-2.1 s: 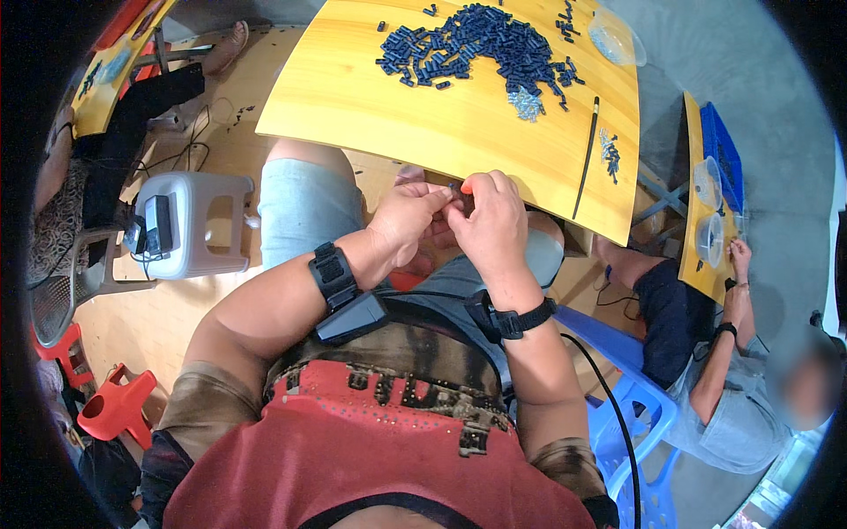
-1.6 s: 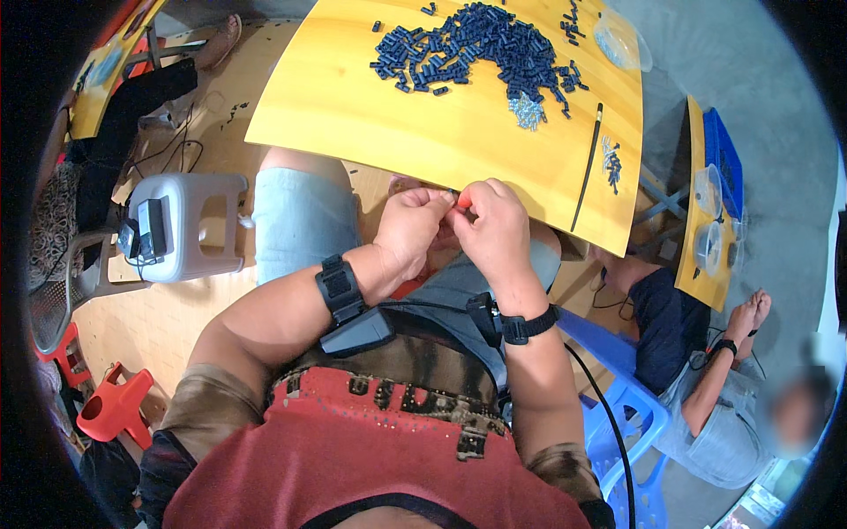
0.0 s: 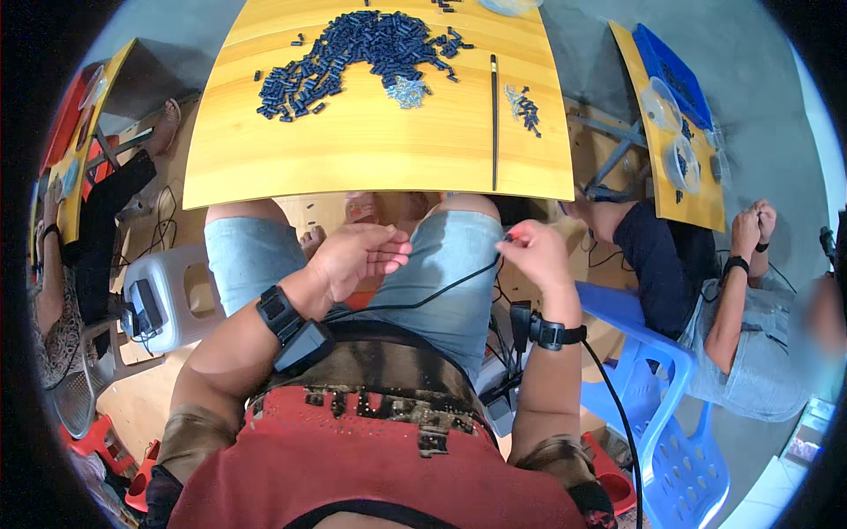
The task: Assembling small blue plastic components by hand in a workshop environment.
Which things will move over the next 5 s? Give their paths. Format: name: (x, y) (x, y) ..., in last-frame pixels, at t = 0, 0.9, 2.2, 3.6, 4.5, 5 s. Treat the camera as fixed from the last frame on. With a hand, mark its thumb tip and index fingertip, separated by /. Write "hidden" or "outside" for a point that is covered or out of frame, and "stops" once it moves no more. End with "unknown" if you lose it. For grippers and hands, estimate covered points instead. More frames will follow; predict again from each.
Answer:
small dark blue plastic component: (508, 238) hidden (329, 120) (323, 142) (332, 152) (326, 160)
left hand: (388, 229)/(402, 242) (343, 172)/(361, 183) (307, 148)/(313, 140) (308, 147)/(322, 149) (318, 156)/(335, 162) (311, 153)/(330, 166)
right hand: (500, 245)/(511, 238) (442, 170)/(447, 163) (341, 126)/(343, 121) (330, 150)/(333, 138) (342, 157)/(334, 146) (339, 159)/(335, 151)

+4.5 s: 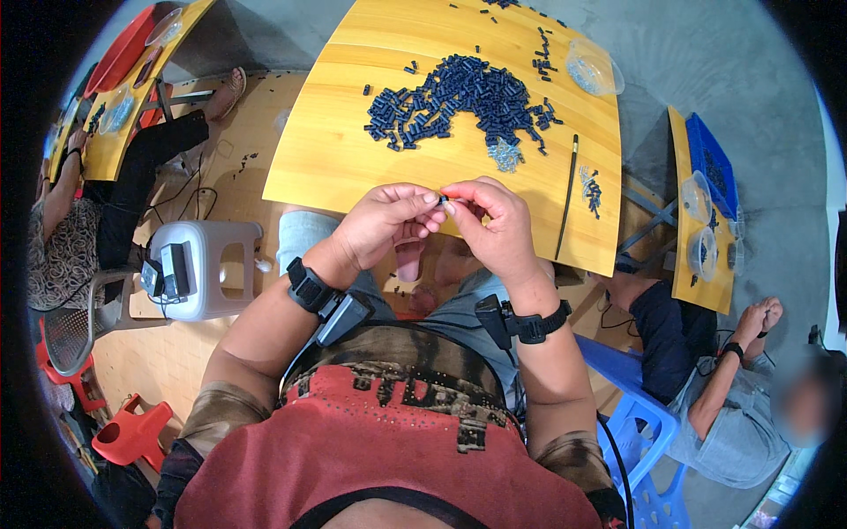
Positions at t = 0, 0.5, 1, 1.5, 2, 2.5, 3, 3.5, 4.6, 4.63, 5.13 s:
small dark blue plastic component: (442, 200) (437, 206) (441, 201) (442, 200) (446, 199) (439, 202) (440, 198) (442, 197) (430, 163) stops
left hand: (428, 198)/(439, 207) (424, 195)/(435, 210) (426, 204)/(436, 206) (428, 201)/(438, 204) (431, 201)/(438, 205) (423, 198)/(430, 198) (435, 209)/(439, 199) (435, 205)/(438, 200) (423, 170)/(428, 168) stops
right hand: (453, 208)/(448, 196) (451, 210)/(450, 202) (454, 207)/(455, 198) (441, 217)/(447, 196) (444, 215)/(452, 197) (445, 216)/(450, 204) (446, 219)/(452, 206) (445, 218)/(450, 198) (511, 186)/(514, 182) (511, 184)/(514, 180) (505, 181)/(507, 177)

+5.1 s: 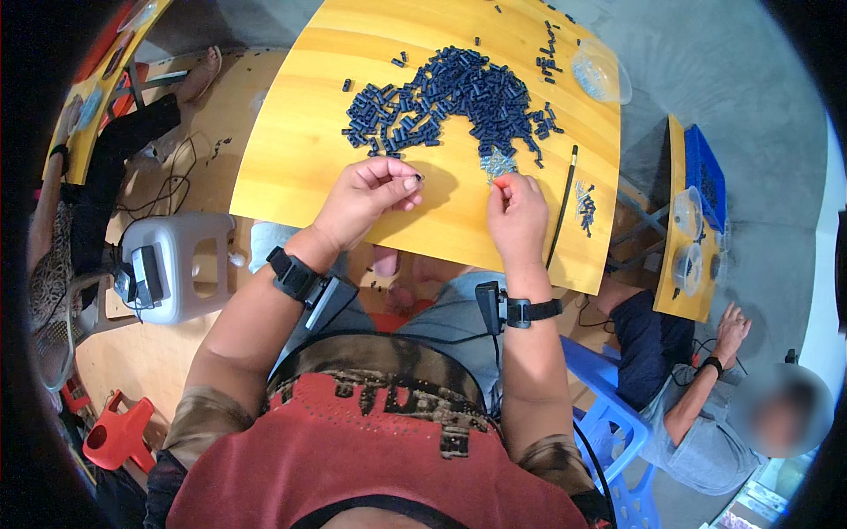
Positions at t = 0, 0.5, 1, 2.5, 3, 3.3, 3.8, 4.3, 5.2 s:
small dark blue plastic component: (418, 177) (416, 177) (414, 177) hidden (417, 175) (418, 177) (419, 183) (433, 204) (439, 219)
tiny silver metal spring: hidden hidden hidden hidden hidden hidden (473, 191) (457, 206) (445, 217)
right hand: (496, 193)/(498, 189) (488, 195)/(495, 196) (498, 201)/(502, 198) (476, 202)/(477, 197) (477, 203)/(479, 196) (474, 201)/(479, 197) (470, 202)/(474, 190) (458, 213)/(458, 204) (448, 219)/(448, 216)

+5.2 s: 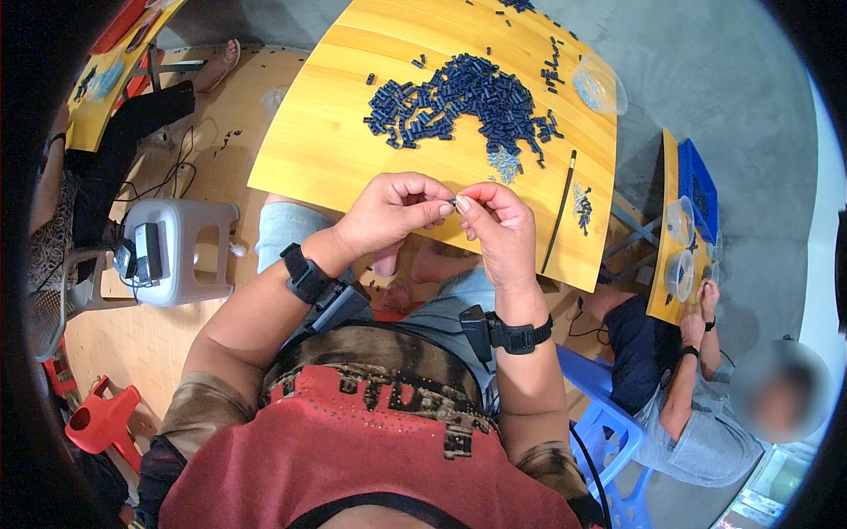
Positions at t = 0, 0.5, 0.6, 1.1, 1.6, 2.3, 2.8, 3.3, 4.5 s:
small dark blue plastic component: (451, 202) (450, 197) (451, 192) (459, 195) (456, 198) (450, 198) (439, 167) stops
tiny silver metal spring: (457, 201) (454, 194) (455, 190) hidden hidden hidden (441, 166) stops
left hand: (444, 209)/(451, 205) (444, 203)/(448, 202) (443, 200)/(447, 199) (449, 193)/(454, 202) (446, 198)/(451, 203) (440, 196)/(445, 203) (427, 170)/(433, 169) (429, 177)/(435, 176) (424, 175)/(428, 173)
right hand: (459, 202)/(459, 201) (458, 203)/(461, 195) (454, 208)/(459, 193) (450, 212)/(461, 191) (448, 216)/(458, 196) (457, 216)/(469, 198) (495, 197)/(499, 192) (496, 192)/(498, 191) (505, 187)/(506, 182)

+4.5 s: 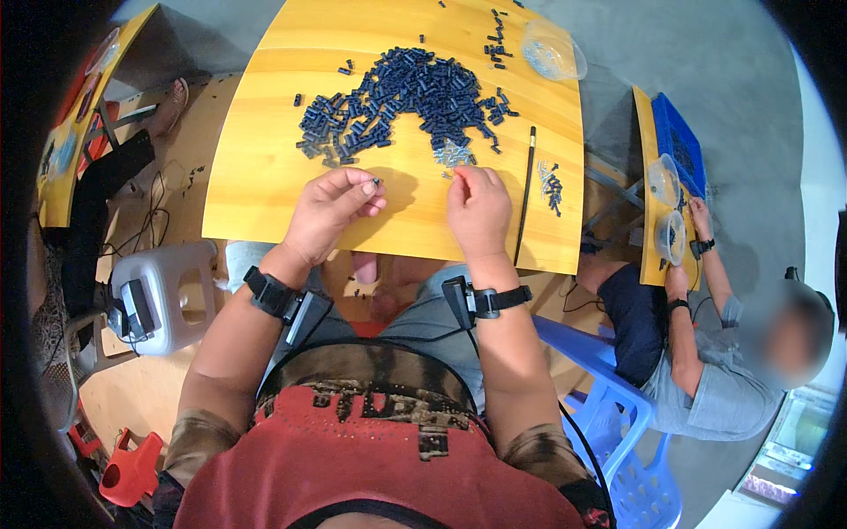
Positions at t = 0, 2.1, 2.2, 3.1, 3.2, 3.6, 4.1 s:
right hand: (458, 181)/(458, 176) (443, 184)/(447, 181) (443, 186)/(447, 185) (431, 181)/(432, 179) (434, 180)/(435, 178) (470, 182)/(472, 177) (477, 181)/(478, 176)

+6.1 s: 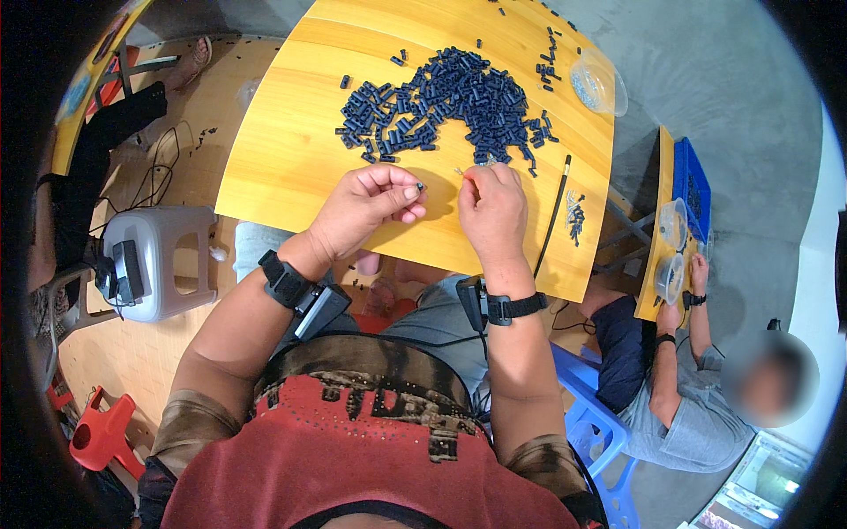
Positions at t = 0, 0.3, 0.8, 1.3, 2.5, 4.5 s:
small dark blue plastic component: hidden (421, 187) (419, 186) hidden (419, 188) (450, 285)
tiny silver metal spring: hidden (424, 186) (422, 185) hidden (421, 187) (454, 284)
tiny silver metal spring: hidden hidden hidden hidden (521, 195) (458, 282)
right hand: (469, 185)/(471, 181) (503, 186)/(504, 180) (517, 188)/(521, 183) (510, 185)/(514, 182) (512, 202)/(515, 193) (460, 291)/(461, 279)

